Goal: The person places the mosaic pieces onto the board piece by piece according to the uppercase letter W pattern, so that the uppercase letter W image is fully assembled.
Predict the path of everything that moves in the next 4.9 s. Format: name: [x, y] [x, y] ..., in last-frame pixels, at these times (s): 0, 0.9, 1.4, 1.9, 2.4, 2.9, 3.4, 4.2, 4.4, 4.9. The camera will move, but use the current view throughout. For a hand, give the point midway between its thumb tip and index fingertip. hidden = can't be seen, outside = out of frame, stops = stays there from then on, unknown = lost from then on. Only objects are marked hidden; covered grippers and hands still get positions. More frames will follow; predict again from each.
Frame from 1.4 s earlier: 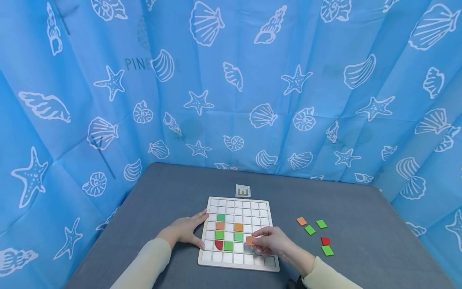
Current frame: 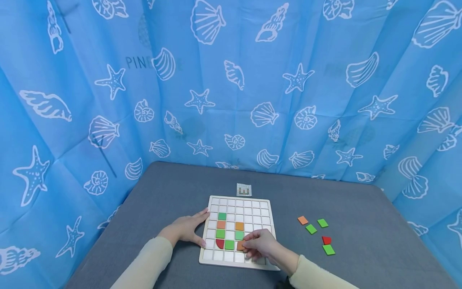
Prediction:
green square tile: [311, 229] [311, 229] [311, 229] [311, 229] [311, 229] [311, 229] [312, 228] [313, 226] [313, 221] [306, 219]
right hand: [246, 244] [246, 243] [251, 241] [280, 227] [304, 223] [311, 228] [314, 229] [319, 227] [318, 220] [311, 220]

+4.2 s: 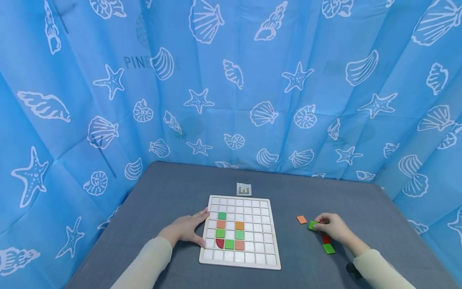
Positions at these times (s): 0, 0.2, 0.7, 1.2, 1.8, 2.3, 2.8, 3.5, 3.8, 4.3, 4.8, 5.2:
green square tile: [313, 226] [313, 220] [305, 219] [291, 227] [271, 235] [261, 241] [255, 244] [253, 246] [250, 245] stops
right hand: [319, 226] [318, 220] [311, 219] [295, 226] [276, 235] [266, 240] [261, 243] [261, 244] [260, 244] [260, 244] [273, 235] [294, 221]

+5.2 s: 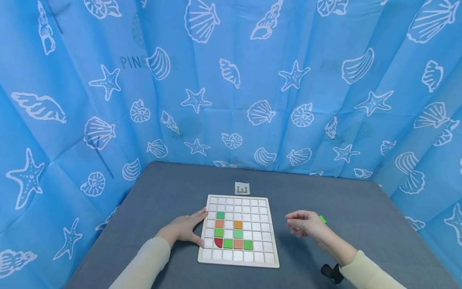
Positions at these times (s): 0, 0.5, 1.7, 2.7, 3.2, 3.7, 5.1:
red quarter-circle tile: [324, 237] [324, 237] [324, 237] [323, 233] [326, 233] [324, 228] [284, 239]
right hand: [292, 220] [314, 217] [329, 235] [328, 232] [330, 234] [329, 230] [290, 239]

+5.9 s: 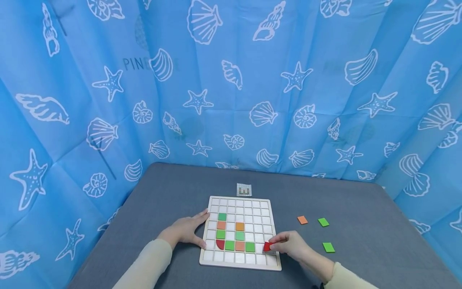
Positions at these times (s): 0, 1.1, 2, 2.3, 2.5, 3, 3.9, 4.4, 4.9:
right hand: [274, 246] [265, 246] [290, 226] [300, 218] [304, 215] [321, 212] [328, 219] stops

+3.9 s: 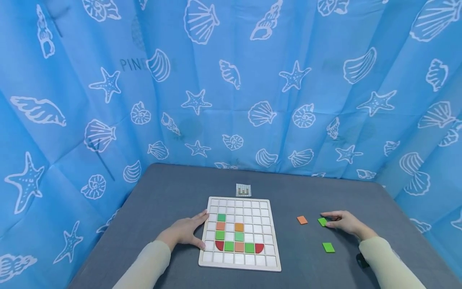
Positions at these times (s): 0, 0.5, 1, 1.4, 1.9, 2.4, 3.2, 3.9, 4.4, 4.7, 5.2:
green square tile: [323, 222] [324, 222] [322, 223] [307, 218] [286, 223] [270, 229] [259, 237] stops
right hand: [328, 219] [330, 222] [328, 222] [314, 219] [292, 221] [276, 227] [265, 235] [266, 233] [286, 217] [299, 209] [307, 217]

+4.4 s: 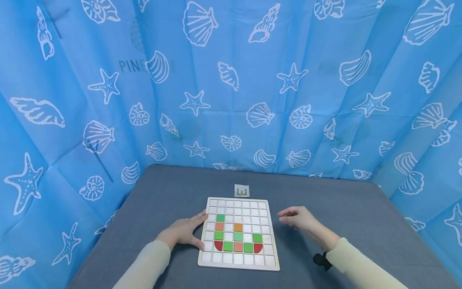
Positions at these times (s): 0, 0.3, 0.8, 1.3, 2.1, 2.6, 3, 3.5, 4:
orange square tile: [300, 220] [300, 220] [300, 220] [299, 220] [301, 221] [292, 217] [280, 217] [267, 223] [258, 228]
right hand: [284, 217] [297, 209] [305, 217] [306, 221] [306, 220] [298, 216] [285, 215] [272, 222] [265, 224]

